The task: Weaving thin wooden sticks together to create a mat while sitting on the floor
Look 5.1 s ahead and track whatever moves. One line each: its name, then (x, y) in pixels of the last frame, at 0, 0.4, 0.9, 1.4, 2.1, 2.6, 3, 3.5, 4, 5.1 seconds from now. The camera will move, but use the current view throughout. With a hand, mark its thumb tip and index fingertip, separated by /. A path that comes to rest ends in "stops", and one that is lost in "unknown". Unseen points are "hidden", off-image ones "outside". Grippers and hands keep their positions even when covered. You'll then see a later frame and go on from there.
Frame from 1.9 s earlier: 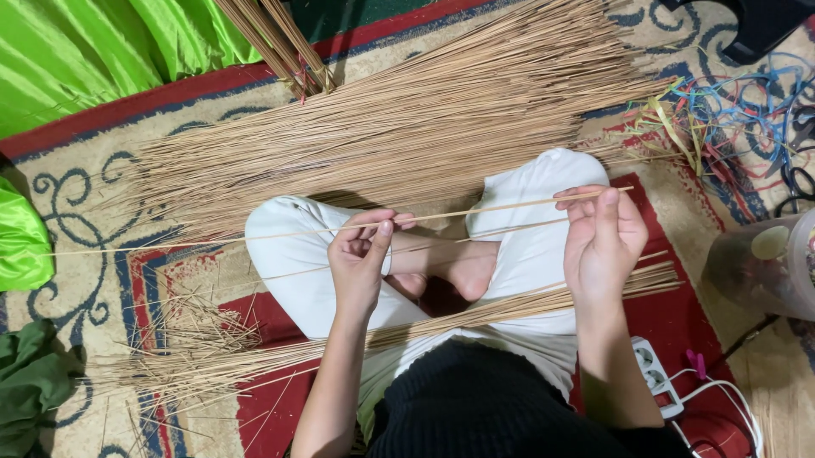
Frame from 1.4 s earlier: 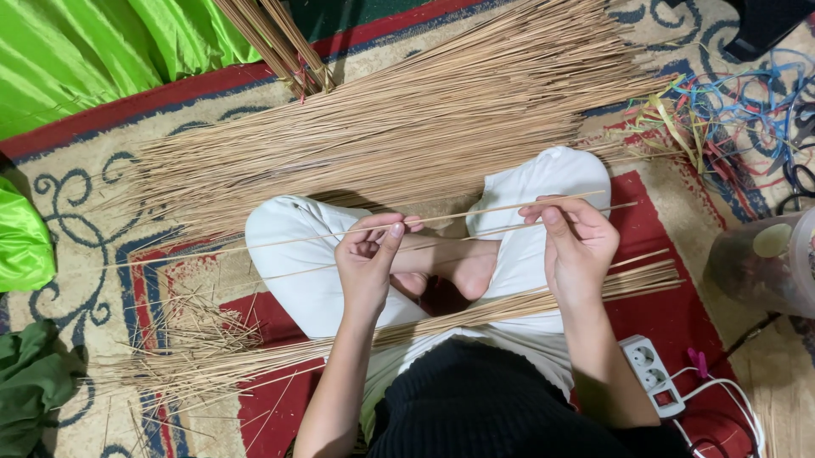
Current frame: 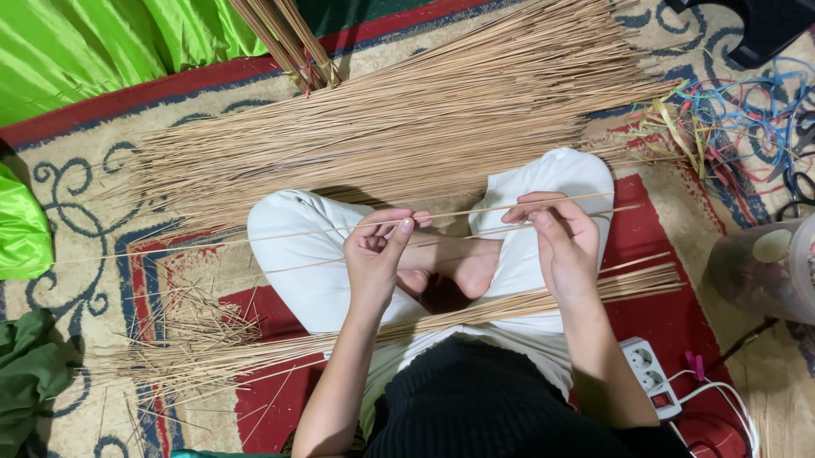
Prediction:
thin wooden stick: (325, 232) (326, 232) (323, 231) (393, 212) (425, 221) (486, 199) (494, 219) (521, 198) (500, 229) (513, 223)
left hand: (413, 221)/(413, 211) (415, 222)/(415, 212) (414, 221)/(413, 209) (391, 215)/(395, 204) (413, 224)/(419, 217) (364, 207)/(380, 202) (411, 218)/(430, 222) (373, 206)/(392, 200) (432, 229)/(448, 234) (430, 229)/(444, 222)
right hand: (538, 214)/(521, 202) (514, 221)/(513, 219) (480, 247)/(467, 248) (594, 191)/(580, 190) (554, 205)/(532, 210) (602, 189)/(586, 192) (535, 209)/(518, 213) (612, 188)/(593, 189) (537, 210)/(522, 217) (554, 209)/(534, 216)

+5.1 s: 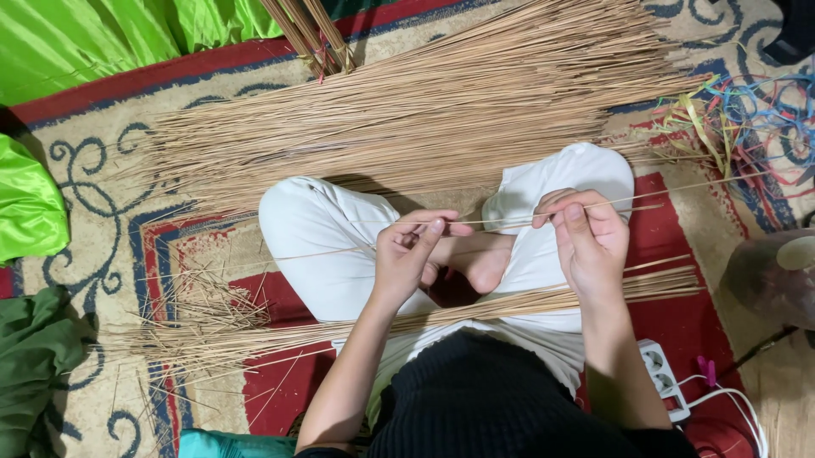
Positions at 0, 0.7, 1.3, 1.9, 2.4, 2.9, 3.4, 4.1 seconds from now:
thin wooden stick: (528, 218) (538, 221) (544, 223) (563, 163) (558, 200) (573, 209) stops
left hand: (443, 221)/(457, 214) (464, 231)/(473, 223) (464, 230)/(474, 222) (412, 204)/(424, 198) (453, 225)/(451, 208) (450, 226)/(448, 217) (450, 225)/(449, 220) (459, 233)/(456, 216)
right hand: (572, 205)/(551, 212) (497, 233)/(498, 229) (510, 233)/(514, 238) (575, 201)/(549, 184) (572, 194)/(551, 199) (563, 204)/(545, 209) (568, 205)/(549, 209) (572, 203)/(553, 209)

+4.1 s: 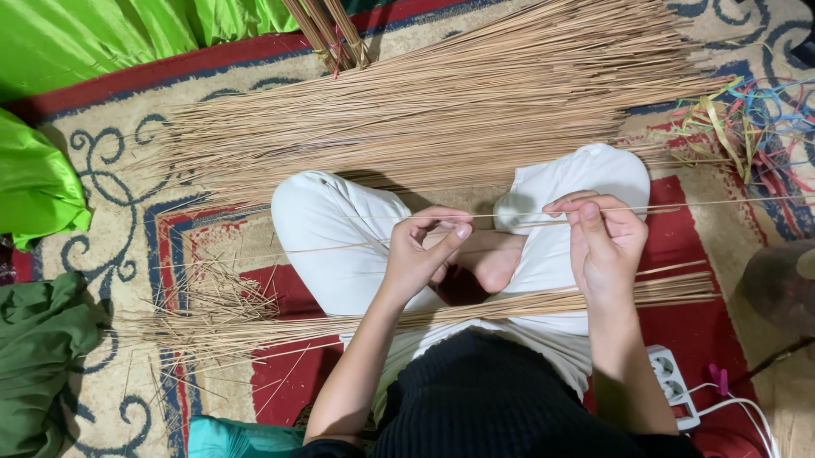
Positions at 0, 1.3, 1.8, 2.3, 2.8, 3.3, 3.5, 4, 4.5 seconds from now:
thin wooden stick: (586, 210) (600, 208) (606, 211) (606, 199) (604, 197) (607, 208) (608, 211) (608, 210) (602, 211)
left hand: (472, 231)/(469, 214) (449, 219)/(450, 212) (464, 220)/(463, 214) (409, 197)/(412, 188) (421, 205)/(414, 181) (430, 203)/(438, 196) (438, 206)/(445, 203) (452, 213)/(455, 203) (460, 222)/(459, 212)
right hand: (588, 204)/(568, 210) (609, 202)/(592, 207) (599, 204)/(582, 208) (624, 192)/(604, 194) (581, 199)/(580, 193) (564, 205)/(566, 203) (564, 211)/(563, 208) stops

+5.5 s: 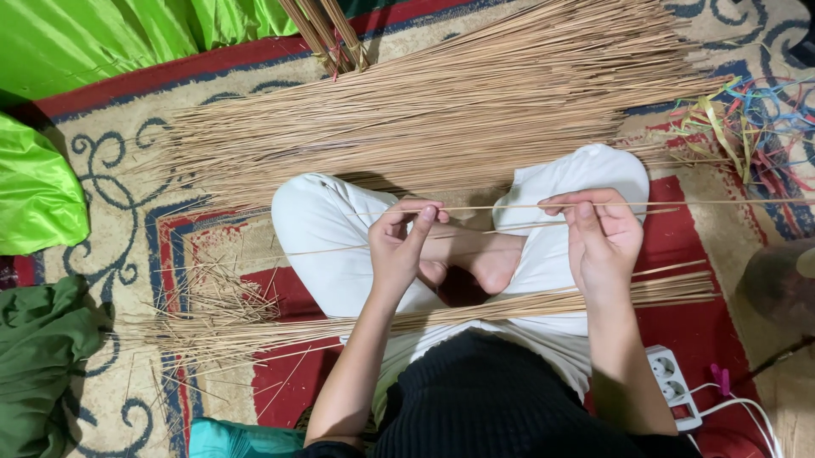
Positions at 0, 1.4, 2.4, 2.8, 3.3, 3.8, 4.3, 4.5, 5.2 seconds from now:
thin wooden stick: (605, 204) (591, 212) (591, 213) (591, 213) (591, 211) (591, 216) (601, 197) (600, 206) (590, 191)
left hand: (435, 210)/(442, 205) (470, 233)/(468, 217) (472, 240)/(468, 235) (455, 222)/(457, 218) (453, 222)/(454, 215) (470, 237)/(461, 221) (379, 193)/(391, 200) (446, 209)/(447, 213) (345, 197)/(313, 187)
right hand: (583, 204)/(571, 202) (577, 212)/(561, 213) (570, 215)/(554, 214) (571, 215)/(555, 213) (566, 214)/(551, 211) (553, 220)/(538, 218) (611, 197)/(597, 198) (553, 206)/(543, 209) (629, 186)/(645, 183)

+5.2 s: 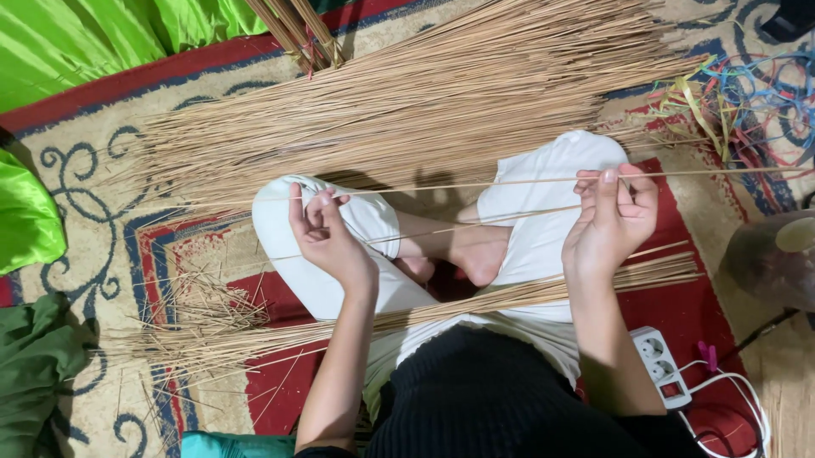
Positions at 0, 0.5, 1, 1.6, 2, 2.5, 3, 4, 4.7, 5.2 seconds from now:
thin wooden stick: (573, 178) (542, 173) (466, 203) (457, 216) stops
thin wooden stick: hidden hidden hidden hidden hidden hidden hidden (363, 176) (344, 206) (339, 211)
left hand: (325, 198)/(292, 189) (384, 193)/(375, 183) (381, 221)/(381, 215) (384, 236)/(379, 216) (414, 163)/(416, 154) (404, 158)/(408, 146) (404, 154)/(405, 143) (331, 175)/(263, 167) (395, 200)/(396, 182) (406, 205)/(420, 197)
right hand: (611, 171)/(626, 167) (596, 171)/(601, 159) (536, 203)/(533, 195) (521, 215)/(517, 203) (519, 137)/(518, 134) (519, 122)/(514, 124) (517, 120)/(514, 121) (644, 165)/(639, 162) (577, 185)/(552, 178) (588, 189)/(556, 193)

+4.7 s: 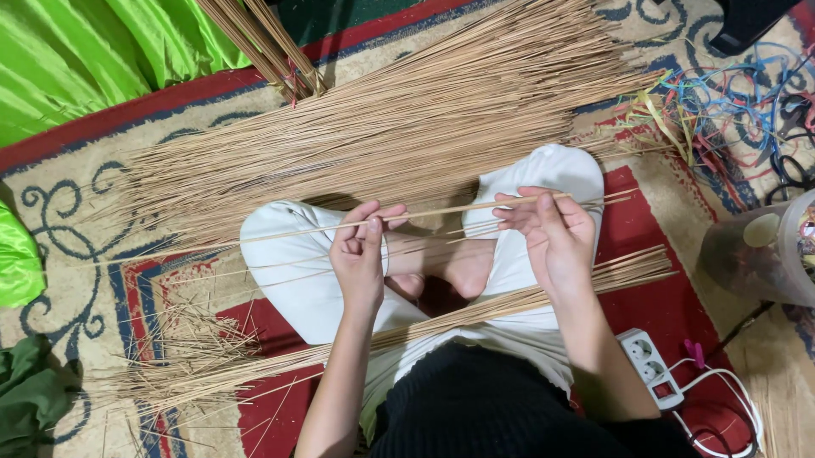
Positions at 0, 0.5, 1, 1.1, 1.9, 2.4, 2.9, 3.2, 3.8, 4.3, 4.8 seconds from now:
thin wooden stick: (325, 229) (320, 234) (329, 230) (346, 231) (488, 223) (504, 214) (518, 219) (516, 222) (535, 216) (542, 214) (554, 213)
left hand: (374, 220)/(374, 203) (384, 225)/(397, 217) (398, 226)/(412, 221) (400, 222)/(410, 212) (393, 224)/(412, 229) (391, 217)/(410, 224) (405, 222)/(425, 224) (421, 228)/(436, 235) (403, 222)/(420, 221) (418, 228)/(435, 233) (388, 222)/(406, 224)
right hand: (544, 197)/(521, 192) (555, 201)/(526, 206) (556, 197)/(533, 205) (559, 193)/(536, 198) (512, 213)/(490, 219) (565, 201)/(543, 207) (510, 213)/(495, 219) (523, 213)/(507, 221) (530, 207)/(519, 214) (528, 208)/(519, 217) (538, 208)/(529, 212)

